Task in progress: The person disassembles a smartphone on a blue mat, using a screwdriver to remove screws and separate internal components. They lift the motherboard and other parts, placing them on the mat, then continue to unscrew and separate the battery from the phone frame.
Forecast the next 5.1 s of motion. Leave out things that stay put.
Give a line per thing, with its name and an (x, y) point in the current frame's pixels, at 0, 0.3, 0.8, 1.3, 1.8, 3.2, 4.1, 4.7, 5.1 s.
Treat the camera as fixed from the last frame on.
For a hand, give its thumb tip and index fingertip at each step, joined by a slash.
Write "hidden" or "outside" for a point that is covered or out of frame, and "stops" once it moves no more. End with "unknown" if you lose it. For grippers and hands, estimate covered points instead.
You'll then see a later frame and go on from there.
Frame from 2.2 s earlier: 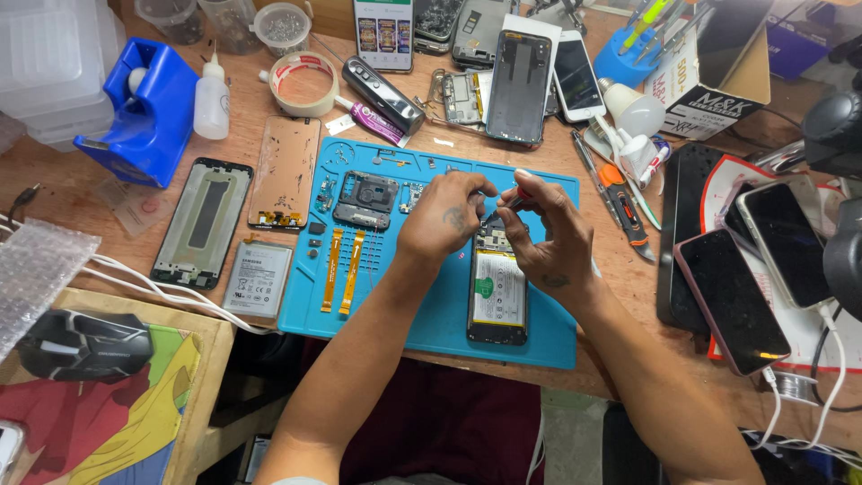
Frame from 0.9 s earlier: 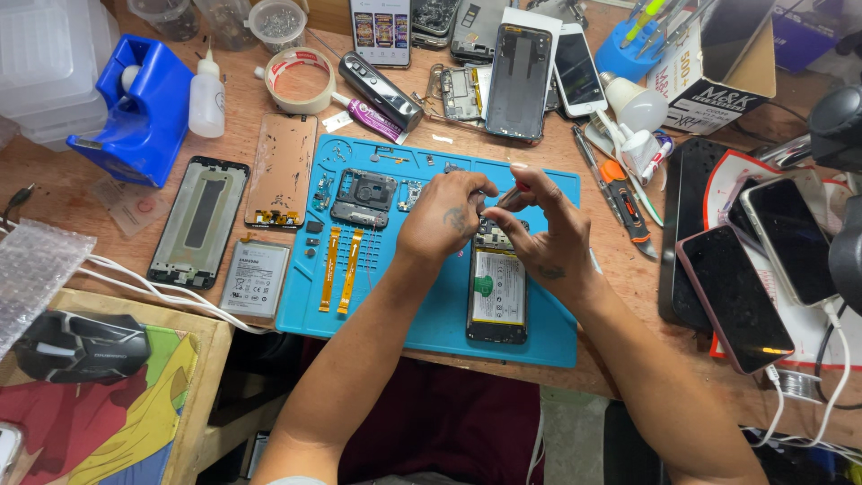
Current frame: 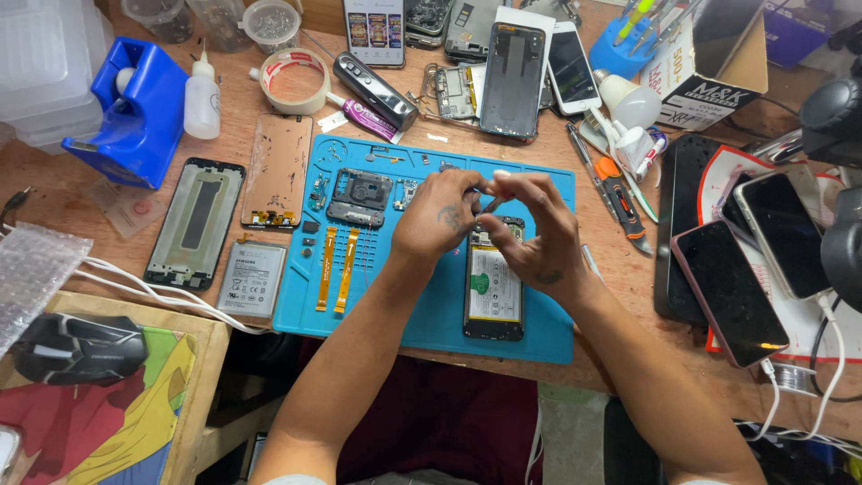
red-capped precision screwdriver: (494, 202) (494, 199) (519, 186) (542, 170) (564, 153) (520, 212) (578, 164) (582, 157) (572, 159)
small dark metal phone bracket: hidden hidden hidden hidden hidden (501, 220) (539, 167) (541, 158) (530, 160)
left hand: (474, 199)/(488, 184) (472, 198)/(486, 183) (474, 195)/(485, 183) (504, 196)/(498, 190) (504, 167)/(502, 164) (493, 228)/(492, 213) (492, 177)/(493, 168) (463, 147)/(471, 138) (431, 132)/(441, 122)
right hand: (484, 224)/(502, 180) (485, 222)/(504, 174) (511, 197)/(536, 156) (533, 177)/(565, 139) (555, 159)/(588, 121) (519, 228)/(523, 210) (568, 177)/(574, 171) (571, 160)/(575, 159) (559, 162)/(561, 161)

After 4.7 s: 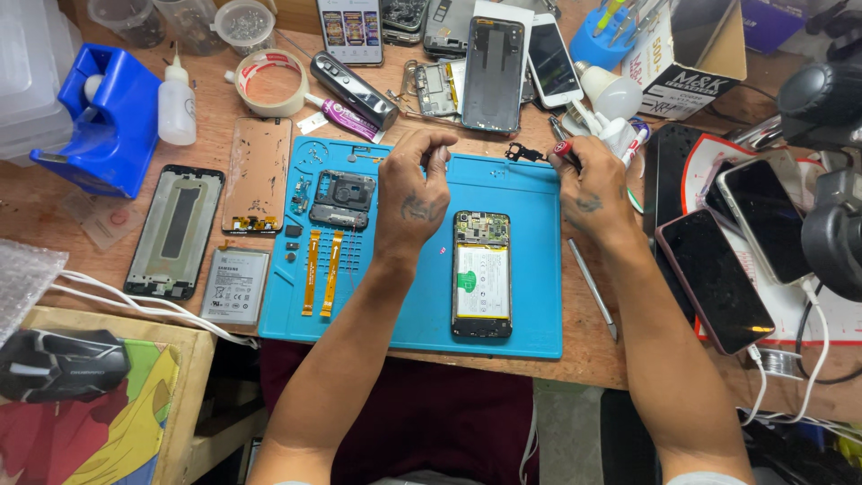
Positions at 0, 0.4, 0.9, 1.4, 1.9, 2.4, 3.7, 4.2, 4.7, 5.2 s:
red-capped precision screwdriver: (566, 151) (556, 154) (556, 155) (508, 184) (517, 185) (517, 184) (550, 200) (585, 191) (556, 214) (551, 219)
small dark metal phone bracket: (525, 154) (513, 158) (517, 152) (475, 194) (482, 191) (484, 189) (499, 183) stops
left hand: (446, 146)/(453, 135) (413, 131)/(422, 121) (453, 152)/(462, 142) (413, 125)/(429, 112) (440, 132)/(457, 123) (451, 135)/(467, 124) (485, 188)/(489, 181) (482, 186)/(487, 183) (490, 189)/(490, 187) (492, 191)/(492, 187)
right hand: (555, 155)/(559, 154) (543, 157)/(545, 156) (547, 155)/(546, 154) (518, 190)/(504, 185) (515, 188)/(509, 183) (512, 188)/(511, 183) (551, 211)/(540, 215) (557, 186)/(557, 191) (535, 213)/(556, 175) (526, 218)/(545, 182)

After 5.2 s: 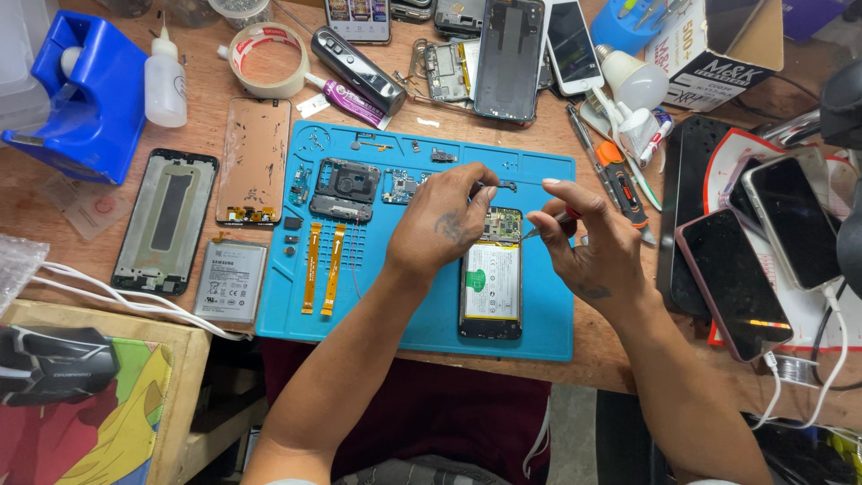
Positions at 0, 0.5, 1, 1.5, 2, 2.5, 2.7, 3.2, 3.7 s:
left hand: (492, 188)/(492, 183) (492, 190)/(492, 187) (492, 191)/(492, 187) (492, 191)/(492, 188) (481, 168)/(483, 163) (354, 29)/(366, 29) (346, 49)/(348, 50) (361, 35)/(339, 25) (363, 22)/(336, 16)
right hand: (528, 220)/(550, 183) (522, 219)/(552, 190) (524, 234)/(543, 209) (535, 234)/(555, 195) (524, 239)/(547, 190) (527, 233)/(552, 189) (526, 232)/(550, 190) (526, 228)/(553, 181) (528, 227)/(557, 180)

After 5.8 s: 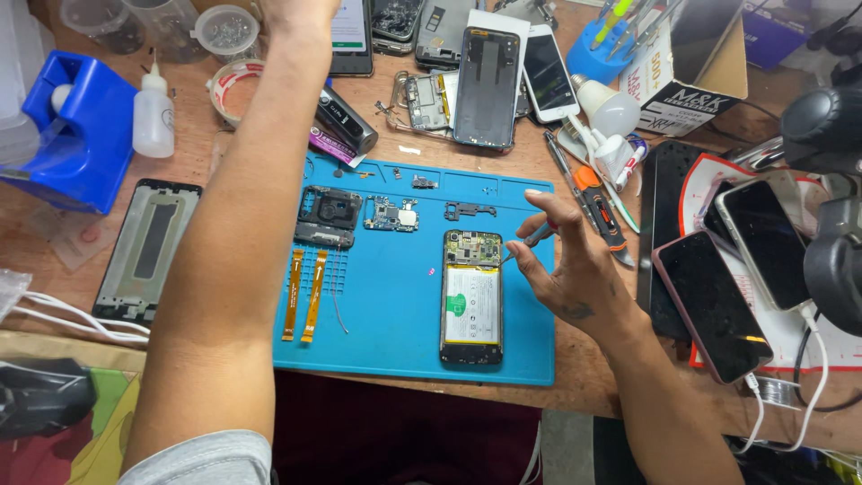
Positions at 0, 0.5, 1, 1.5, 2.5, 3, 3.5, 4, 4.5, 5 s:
red-capped precision screwdriver: (536, 236) (534, 233) (535, 239) (526, 252) (538, 241) (554, 235) (559, 232) (563, 231) (551, 229) (518, 246)
right hand: (511, 248)/(532, 196) (509, 246)/(531, 194) (510, 249)/(532, 200) (515, 263)/(521, 215) (514, 251)/(538, 198) (528, 244)/(561, 190) (529, 240)/(569, 188) (532, 237)/(573, 184) (521, 237)/(566, 190) (497, 261)/(526, 209)

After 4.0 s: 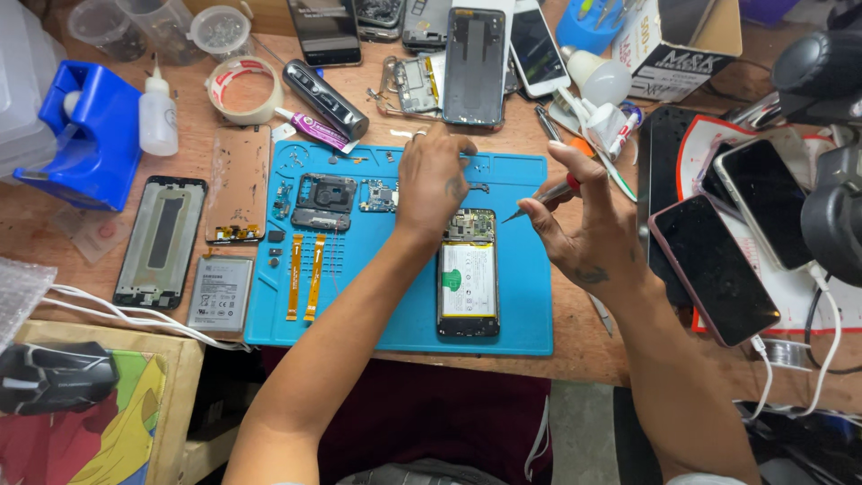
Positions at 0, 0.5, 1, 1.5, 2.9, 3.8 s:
red-capped precision screwdriver: (550, 195) (538, 195) (508, 215) (496, 225) stops
left hand: (461, 159)/(471, 148) (457, 173)/(459, 162) (475, 191)/(476, 186) (475, 194)/(478, 188) (464, 187)/(474, 182) (464, 188)/(474, 182)
right hand: (521, 204)/(555, 146) (510, 205)/(549, 154) (489, 232)/(513, 177) (475, 237)/(491, 190) (470, 237)/(488, 181) (477, 234)/(497, 179)

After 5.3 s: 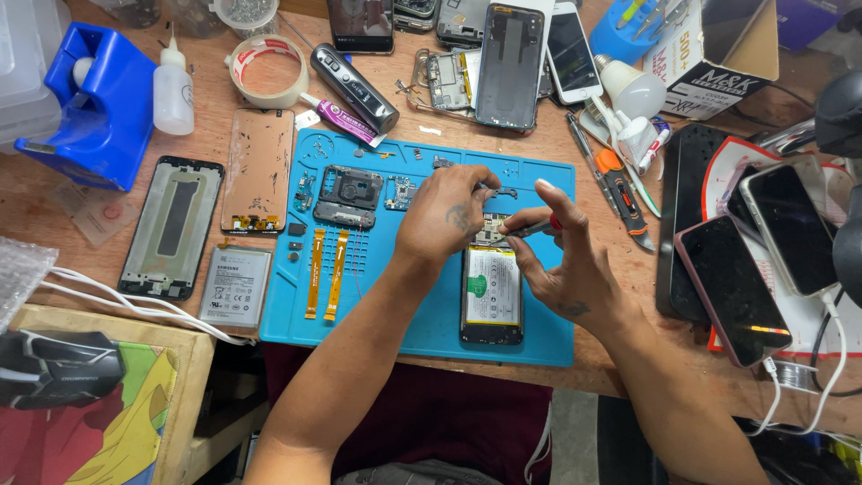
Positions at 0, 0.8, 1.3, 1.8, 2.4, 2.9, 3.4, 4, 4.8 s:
red-capped precision screwdriver: (533, 228) (588, 202) (598, 196) (601, 199) (513, 226) (505, 227) (488, 229) (494, 225) (496, 230)
left hand: (487, 191)/(494, 184) (519, 219)/(520, 202) (493, 163)/(494, 158) (494, 143)/(501, 138) (484, 188)/(492, 184) stops
right hand: (507, 250)/(539, 190) (551, 209)/(620, 150) (561, 201)/(631, 152) (562, 204)/(636, 149) (489, 243)/(528, 199) (479, 243)/(516, 197) (474, 243)/(481, 203) (484, 241)/(506, 216) (484, 241)/(508, 216)

